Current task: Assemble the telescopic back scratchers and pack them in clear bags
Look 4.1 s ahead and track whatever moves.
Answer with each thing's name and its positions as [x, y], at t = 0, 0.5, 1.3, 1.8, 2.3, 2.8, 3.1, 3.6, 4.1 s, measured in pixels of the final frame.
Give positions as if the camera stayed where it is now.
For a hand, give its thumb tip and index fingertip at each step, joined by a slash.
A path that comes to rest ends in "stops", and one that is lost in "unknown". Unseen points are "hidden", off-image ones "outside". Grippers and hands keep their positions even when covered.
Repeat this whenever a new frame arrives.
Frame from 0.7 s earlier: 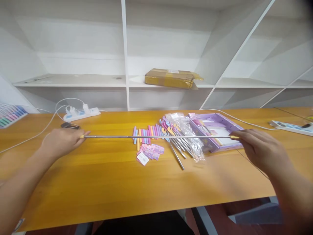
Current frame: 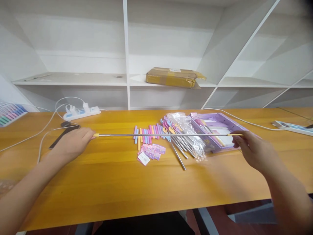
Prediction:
yellow telescopic back scratcher: [161, 135] [153, 128] [143, 141] [150, 135] [160, 139] [161, 133] [151, 129] [146, 143] [145, 145]
right hand: [234, 138]/[232, 136] [192, 127]/[190, 127] [157, 139]/[158, 143] [206, 138]/[199, 138] [224, 142]/[221, 137] [215, 130]/[213, 127] [173, 128]/[172, 123] [160, 139]/[159, 132] [190, 133]/[197, 129]

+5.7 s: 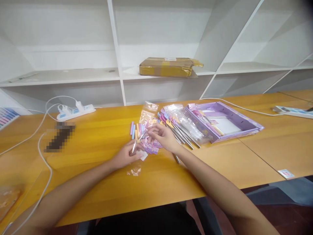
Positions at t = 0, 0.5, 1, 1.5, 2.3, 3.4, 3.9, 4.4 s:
yellow telescopic back scratcher: [141, 137] [152, 130] [145, 142] [148, 139] [147, 139] [132, 139] [125, 138] [121, 135]
clear plastic bag: [144, 134] [120, 131] [97, 130] [101, 133] [102, 134] [105, 133] [111, 137] [120, 135]
left hand: [141, 151]/[143, 151] [139, 149]/[140, 152] [119, 130]/[122, 132] [127, 133]/[127, 133] [128, 133]/[131, 135] [128, 134]/[132, 136] [130, 138]/[135, 139] [136, 142]/[139, 146]
right hand: [149, 132]/[149, 129] [146, 134]/[145, 134] [146, 142]/[146, 147] [150, 139]/[154, 145] [149, 139]/[148, 142] [143, 144]/[143, 143] [145, 147]/[147, 142] [140, 158]/[138, 139]

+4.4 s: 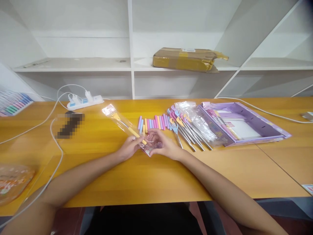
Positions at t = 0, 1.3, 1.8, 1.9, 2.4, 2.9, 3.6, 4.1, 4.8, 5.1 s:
yellow telescopic back scratcher: [130, 128] [133, 126] [133, 128] [133, 128] [135, 132] [135, 132] [136, 132] [151, 166] [147, 173] [147, 179]
clear plastic bag: [128, 127] [132, 125] [130, 126] [130, 126] [132, 129] [133, 129] [136, 131] [151, 168] [147, 176] [148, 180]
left hand: [145, 137]/[147, 141] [148, 144]/[148, 141] [149, 144]/[147, 146] [149, 143]/[146, 148] [151, 148]/[148, 149] [152, 151]/[151, 149] [151, 156]/[153, 154] [141, 137]/[141, 141] [141, 132]/[140, 137] [143, 134]/[140, 140]
right hand: [148, 153]/[147, 134] [150, 142]/[151, 143] [150, 140]/[153, 142] [149, 139]/[152, 140] [149, 142]/[152, 143] [148, 144]/[155, 150] [150, 142]/[152, 148] [144, 159]/[147, 158] [165, 144]/[169, 139] [164, 144]/[168, 139]

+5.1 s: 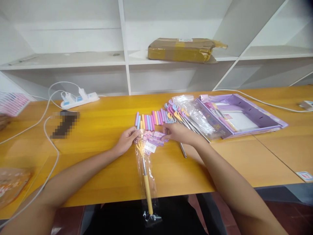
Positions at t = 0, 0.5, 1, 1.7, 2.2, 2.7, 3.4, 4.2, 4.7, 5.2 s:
yellow telescopic back scratcher: [145, 175] [146, 175] [147, 175] [146, 176] [147, 177] [147, 177] [146, 177] [141, 177] [141, 180] [141, 180]
clear plastic bag: [146, 176] [146, 176] [147, 177] [147, 177] [147, 178] [147, 178] [146, 177] [142, 179] [141, 181] [141, 181]
pink label card: [159, 135] [160, 124] [143, 137] [146, 132] [146, 129] [143, 135] [142, 136] [144, 135] [142, 135] [144, 136]
left hand: [140, 130]/[137, 137] [138, 129]/[138, 139] [138, 130]/[142, 138] [142, 131]/[144, 133] [140, 130]/[144, 132] [140, 130]/[143, 133] [137, 128]/[141, 129] [145, 137]/[145, 134] stops
right hand: [162, 139]/[166, 135] [159, 125]/[162, 129] [146, 139]/[144, 138] [152, 127]/[147, 128] [150, 130]/[149, 127] [148, 134]/[143, 132] [150, 136]/[143, 134] [153, 138]/[143, 136] [153, 143]/[145, 144] [153, 142]/[151, 144]

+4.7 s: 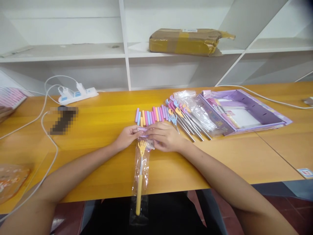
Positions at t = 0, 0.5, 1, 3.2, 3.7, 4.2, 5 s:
yellow telescopic back scratcher: [140, 176] [141, 176] [145, 168] [236, 113] stops
clear plastic bag: [140, 177] [141, 177] [146, 169] [237, 112] stops
purple handle grip: [137, 115] [137, 115] [137, 115] [137, 115] [137, 115] [134, 114] [133, 120]
left hand: [144, 133]/[146, 130] [146, 134]/[148, 132] [140, 128]/[142, 125] [138, 129]/[141, 129] [132, 126]/[137, 125] [134, 124]/[135, 118] [130, 124]/[133, 121]
right hand: [153, 139]/[145, 141] [154, 138]/[151, 141] [143, 151]/[149, 154] [240, 110]/[240, 105] [209, 105]/[204, 107] [191, 112]/[192, 114] unknown

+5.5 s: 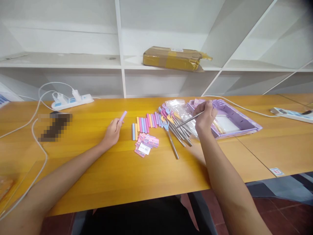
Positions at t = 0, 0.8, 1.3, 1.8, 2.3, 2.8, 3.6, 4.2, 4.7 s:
purple handle grip: [122, 118] [130, 133] [130, 132] [130, 132] [130, 132] [129, 131] [130, 132] [129, 132] [132, 135]
metal scratcher rod with purple claw: [195, 117] [156, 123] [157, 122] [156, 122] [156, 122] [155, 121] [154, 123] [151, 127] [149, 131]
left hand: [121, 121]/[123, 123] [132, 134]/[134, 134] [131, 133]/[133, 132] [131, 133]/[131, 134] [130, 133]/[134, 132] [129, 132]/[132, 131] [129, 134]/[134, 130] [132, 132]/[131, 136] [132, 136]/[132, 138]
right hand: [210, 98]/[198, 108] [171, 111]/[164, 116] [174, 110]/[168, 115] [173, 111]/[166, 118] [172, 112]/[163, 117] [170, 113]/[161, 116] [164, 117]/[156, 123] [157, 123]/[155, 117] [158, 121]/[163, 129]

